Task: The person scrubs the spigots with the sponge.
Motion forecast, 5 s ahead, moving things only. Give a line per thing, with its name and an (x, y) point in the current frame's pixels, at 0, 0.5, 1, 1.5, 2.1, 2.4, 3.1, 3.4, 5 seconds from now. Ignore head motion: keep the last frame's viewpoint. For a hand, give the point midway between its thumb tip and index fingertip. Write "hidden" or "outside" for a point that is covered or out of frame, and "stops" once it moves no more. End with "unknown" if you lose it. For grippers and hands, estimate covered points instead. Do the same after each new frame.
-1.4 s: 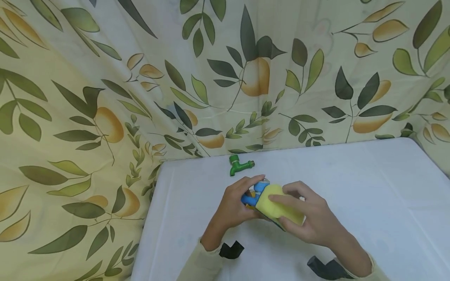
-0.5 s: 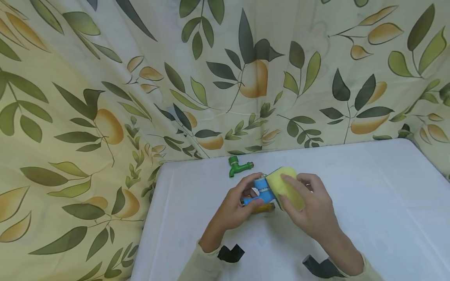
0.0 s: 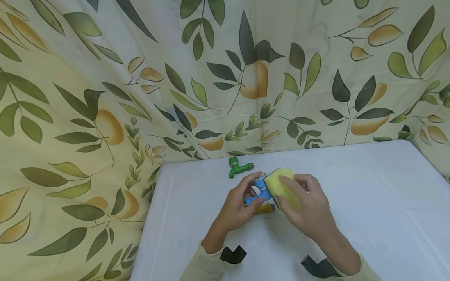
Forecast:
yellow sponge: (283, 189) (280, 194) (277, 196) (277, 196) (274, 205) (287, 191) (283, 194) (280, 197) (295, 183)
blue spigot: (262, 194) (264, 204) (262, 206) (260, 198) (258, 183) (265, 197) (267, 206) (262, 198) (258, 175)
left hand: (271, 186) (266, 195) (265, 195) (264, 192) (264, 191) (264, 195) (269, 198) (266, 190) (252, 176)
right hand: (286, 191) (287, 190) (284, 192) (280, 201) (279, 213) (287, 196) (289, 191) (286, 193) (309, 178)

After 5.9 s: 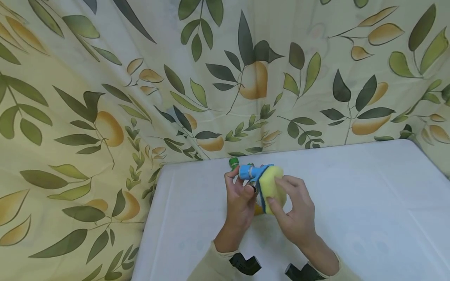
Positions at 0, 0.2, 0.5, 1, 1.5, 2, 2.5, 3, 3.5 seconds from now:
yellow sponge: (271, 188) (268, 195) (274, 186) (284, 178) (273, 193) (278, 186) (283, 182) (281, 182) (277, 190)
blue spigot: (254, 173) (254, 172) (253, 174) (256, 178) (253, 179) (261, 195) (262, 197) (261, 199) (260, 206)
left hand: (252, 175) (252, 175) (251, 174) (251, 178) (254, 178) (264, 188) (275, 197) (278, 202) (278, 198)
right hand: (280, 189) (278, 190) (279, 185) (291, 178) (284, 187) (285, 185) (288, 183) (286, 185) (282, 191)

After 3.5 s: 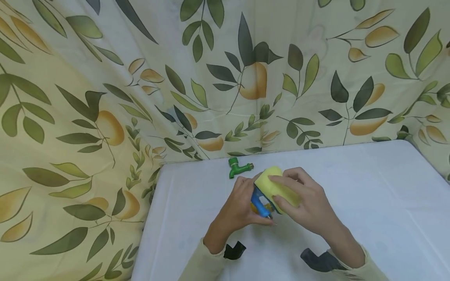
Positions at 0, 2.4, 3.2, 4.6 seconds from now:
yellow sponge: (276, 189) (285, 175) (274, 181) (282, 182)
blue spigot: (259, 205) (260, 183) (267, 202) (252, 185)
left hand: (277, 197) (267, 190) (284, 209) (256, 180)
right hand: (281, 190) (288, 177) (282, 180) (290, 178)

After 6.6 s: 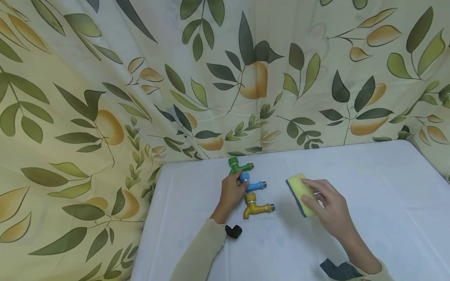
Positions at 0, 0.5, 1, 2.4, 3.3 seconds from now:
yellow sponge: (301, 194) (301, 194) (302, 195) (289, 180) (268, 197)
green spigot: (239, 166) (239, 166) (239, 167) (261, 192) (255, 182)
left hand: (253, 175) (250, 173) (243, 168) (265, 192) (272, 194)
right hand: (309, 187) (309, 188) (309, 189) (291, 185) (277, 196)

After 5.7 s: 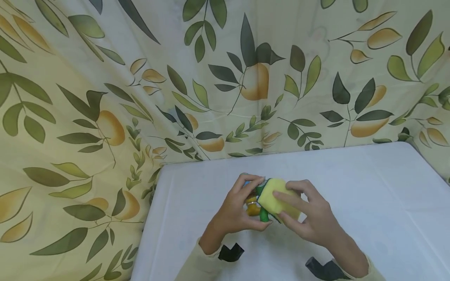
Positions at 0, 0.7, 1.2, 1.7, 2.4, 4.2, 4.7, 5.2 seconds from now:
yellow sponge: (277, 199) (278, 189) (276, 194) (275, 203) (280, 192) (273, 194) (270, 200) (278, 196)
green spigot: (262, 203) (266, 207) (261, 204) (254, 194) (262, 200) (257, 200) (256, 186) (254, 191)
left hand: (276, 199) (279, 200) (279, 198) (278, 201) (268, 188) (263, 184) (261, 181) (261, 176)
right hand: (287, 196) (284, 198) (280, 204) (281, 205) (284, 193) (278, 195) (275, 203) (282, 201)

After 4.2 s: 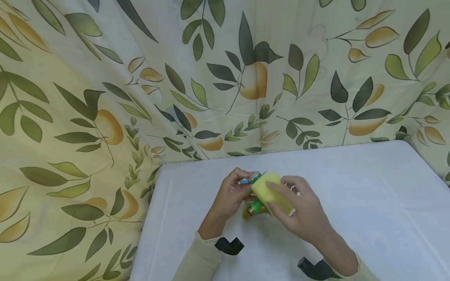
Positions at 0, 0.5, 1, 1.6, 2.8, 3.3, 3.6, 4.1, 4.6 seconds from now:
yellow sponge: (271, 193) (269, 198) (277, 195) hidden (288, 187) (271, 190) (274, 188) (278, 187) (280, 184)
green spigot: (256, 198) (254, 184) (253, 189) (260, 179) (260, 181) (256, 178) (256, 180) (259, 187) (262, 198)
left hand: (262, 182) (259, 179) (259, 175) (261, 174) (261, 172) (262, 172) (260, 171) (258, 177) (273, 183)

